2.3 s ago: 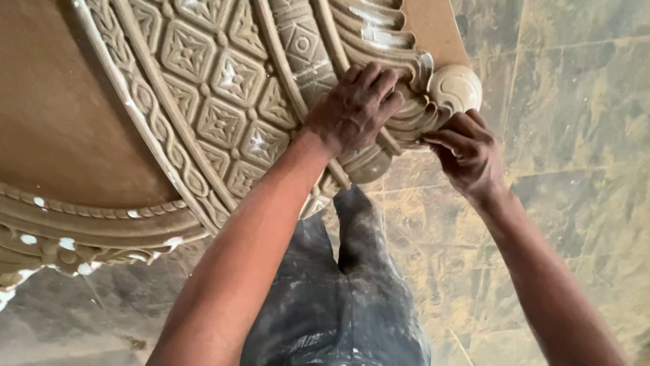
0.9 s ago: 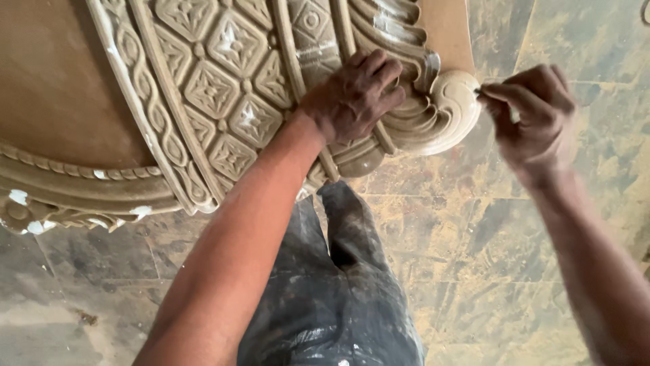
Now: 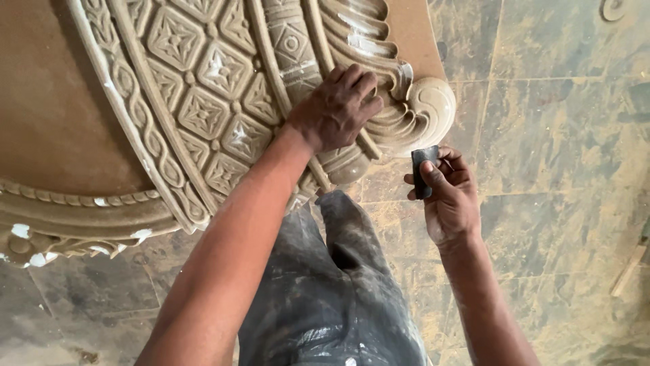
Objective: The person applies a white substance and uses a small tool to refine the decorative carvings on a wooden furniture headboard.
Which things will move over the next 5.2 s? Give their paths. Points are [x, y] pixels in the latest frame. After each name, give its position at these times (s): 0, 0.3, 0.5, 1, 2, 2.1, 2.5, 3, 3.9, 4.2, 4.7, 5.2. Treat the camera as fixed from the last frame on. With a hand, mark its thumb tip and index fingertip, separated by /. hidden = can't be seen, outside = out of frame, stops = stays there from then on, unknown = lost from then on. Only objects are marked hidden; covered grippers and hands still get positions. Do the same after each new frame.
small folded piece of dark sandpaper: [424, 171] [436, 169] [428, 166] [426, 155] [423, 129] [421, 129] [409, 139] [415, 135] [403, 147] [429, 124] [432, 127] [416, 140]
right hand: [426, 165]/[433, 153] [429, 173]/[437, 161] [435, 170]/[435, 157] [436, 152]/[438, 148] [436, 137]/[428, 136] [429, 132]/[423, 137] [423, 133]/[409, 143] [423, 137]/[421, 141] [407, 140]/[406, 146] [421, 139]/[420, 139] [430, 127]/[425, 134] [423, 142]/[415, 143]

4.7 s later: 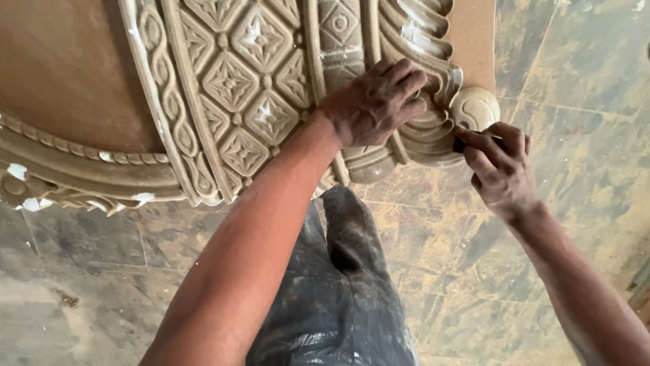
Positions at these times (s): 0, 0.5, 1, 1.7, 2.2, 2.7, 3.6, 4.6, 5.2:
small folded piece of dark sandpaper: [471, 141] [452, 152] [414, 156] [414, 153] [417, 161] [434, 175] [455, 157] [449, 156] [463, 143]
right hand: [469, 141]/[462, 147] [459, 156]/[450, 156] [421, 160]/[414, 164] [414, 149]/[410, 153] [426, 163]/[415, 165] [432, 188]/[431, 189] [458, 153]/[455, 159] [452, 156]/[450, 162] [466, 151]/[462, 154]

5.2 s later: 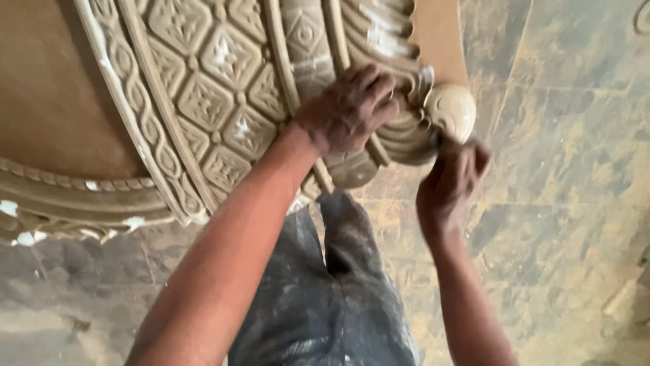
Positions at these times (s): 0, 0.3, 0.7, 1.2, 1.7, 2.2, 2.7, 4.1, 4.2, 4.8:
small folded piece of dark sandpaper: [440, 140] [402, 143] [407, 139] [405, 139] [401, 139] [380, 144] [379, 132] [389, 141] [413, 149] [402, 142]
left hand: [377, 107]/[388, 103] [379, 105]/[401, 102] [387, 110]/[393, 96] [389, 105]/[398, 101] [389, 106]/[402, 99] [386, 111]/[399, 104] [377, 86]/[402, 64] [355, 72]/[388, 48] [361, 71]/[391, 50] [363, 72]/[381, 58]
right hand: [444, 148]/[440, 151] [417, 142]/[409, 143] [406, 138]/[407, 142] [408, 146]/[402, 146] [409, 143]/[405, 145] [389, 143]/[388, 149] [391, 137]/[389, 138] [401, 151]/[393, 152] [420, 161]/[415, 165] [411, 137]/[407, 143]

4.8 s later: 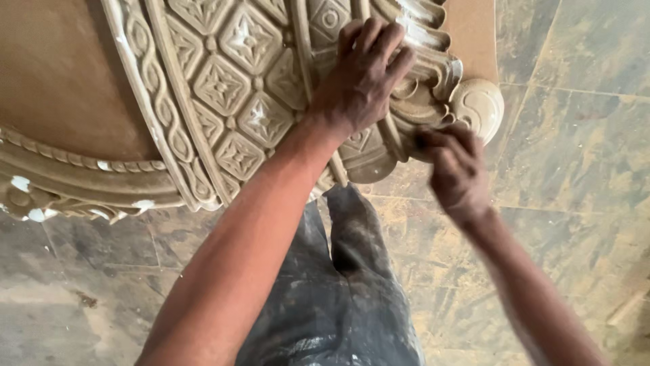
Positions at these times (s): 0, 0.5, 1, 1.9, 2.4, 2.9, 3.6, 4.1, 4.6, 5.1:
small folded piece of dark sandpaper: [422, 140] [456, 138] [481, 119] [445, 140] [454, 138] [411, 147] [433, 139] [455, 132] [446, 117] hidden
left hand: [386, 64]/[405, 51] [383, 70]/[400, 60] [395, 72]/[405, 58] [387, 69]/[407, 57] [386, 77]/[402, 61] [387, 80]/[400, 62] [360, 66]/[378, 58] [354, 70]/[373, 62] [352, 75]/[378, 60] [353, 76]/[379, 62]
right hand: [432, 135]/[428, 141] [461, 138]/[452, 143] [477, 126]/[473, 128] [443, 129]/[450, 143] [453, 126]/[456, 140] [408, 132]/[412, 142] [423, 136]/[437, 124] [461, 128]/[487, 109] [437, 126]/[439, 115] [405, 127]/[400, 118]

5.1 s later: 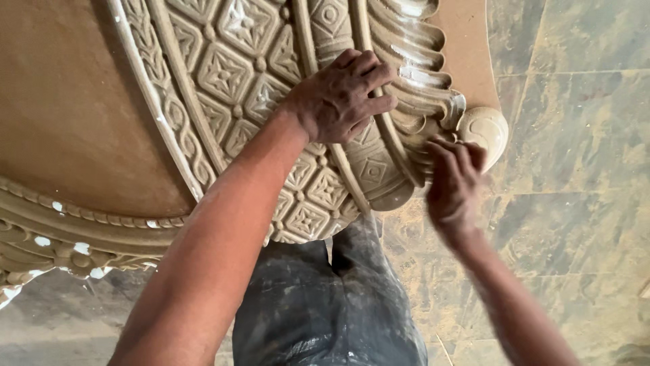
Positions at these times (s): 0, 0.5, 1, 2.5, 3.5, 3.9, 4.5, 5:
small folded piece of dark sandpaper: hidden hidden hidden [457, 138] [445, 156] hidden hidden hidden
right hand: [421, 154]/[416, 146] [412, 155]/[413, 143] [408, 167]/[403, 151] [450, 144]/[446, 135] [436, 153]/[426, 151] [412, 157]/[410, 149] [412, 147]/[415, 139] [401, 143]/[403, 136]

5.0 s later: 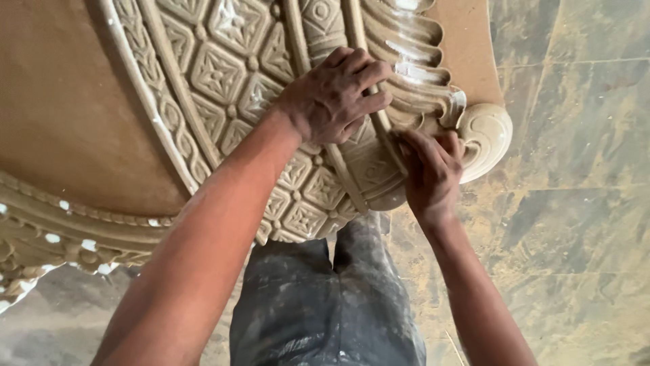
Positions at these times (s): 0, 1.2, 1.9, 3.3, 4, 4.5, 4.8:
small folded piece of dark sandpaper: hidden [410, 118] [450, 138] [452, 148] [459, 143] [440, 156] [416, 139]
left hand: [360, 117]/[385, 97] [332, 95]/[329, 84] [355, 108]/[353, 97] [381, 130]/[406, 116] stops
right hand: [396, 144]/[399, 137] [400, 124]/[407, 126] [447, 145]/[447, 146] [450, 139]/[448, 147] [455, 142]/[453, 143] [437, 157]/[433, 158] [414, 136]/[410, 136]

